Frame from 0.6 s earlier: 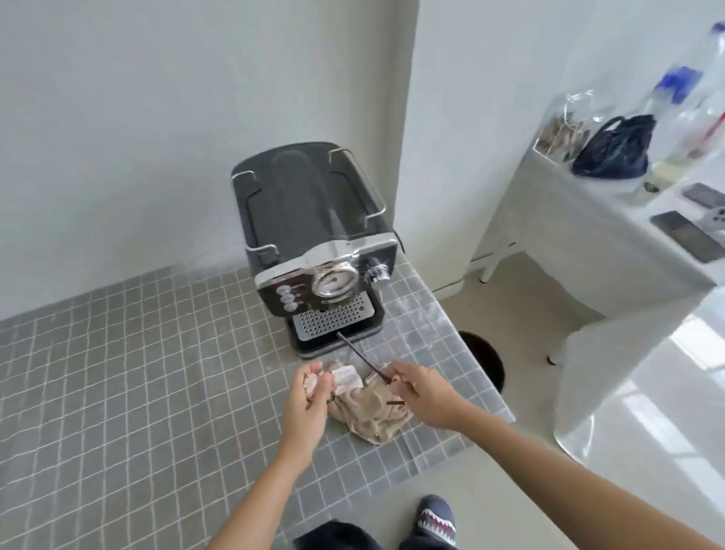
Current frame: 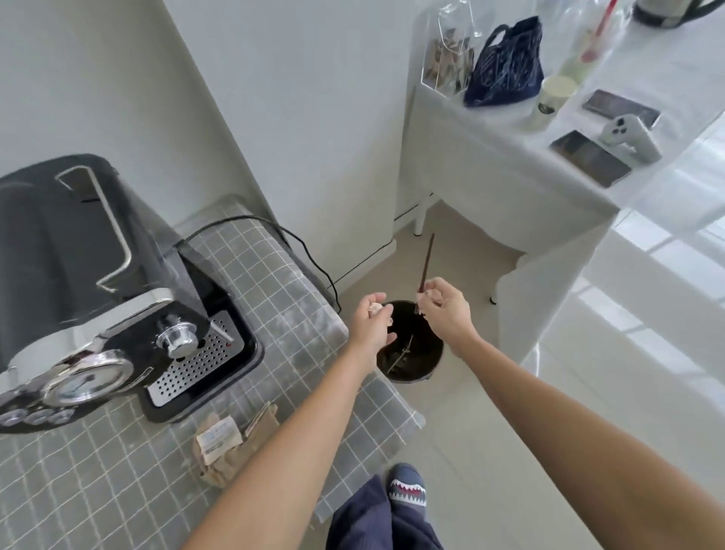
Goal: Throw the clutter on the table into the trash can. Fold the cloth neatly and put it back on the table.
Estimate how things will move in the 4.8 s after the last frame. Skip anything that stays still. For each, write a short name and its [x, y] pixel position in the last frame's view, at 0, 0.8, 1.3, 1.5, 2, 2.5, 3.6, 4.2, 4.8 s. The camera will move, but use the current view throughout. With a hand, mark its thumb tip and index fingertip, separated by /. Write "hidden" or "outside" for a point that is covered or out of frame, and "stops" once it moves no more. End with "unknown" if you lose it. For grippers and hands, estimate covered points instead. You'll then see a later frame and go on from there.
beige cloth: [230, 447] [230, 447] [230, 447] [230, 447] [180, 523] outside outside [139, 543] outside
crumpled white paper: [375, 308] [386, 346] hidden hidden hidden hidden hidden hidden hidden
left hand: [391, 309]/[390, 297] [366, 296]/[359, 286] [256, 393]/[252, 372] [243, 466]/[235, 429] [226, 532]/[210, 503] outside outside [109, 509]/[67, 482] [153, 520]/[140, 511]
right hand: [421, 295]/[417, 294] [416, 294]/[412, 287] [336, 338]/[328, 337] [292, 414]/[276, 393] [213, 506]/[215, 495] [133, 529]/[104, 466] outside [202, 504]/[227, 483] [220, 495]/[214, 489]

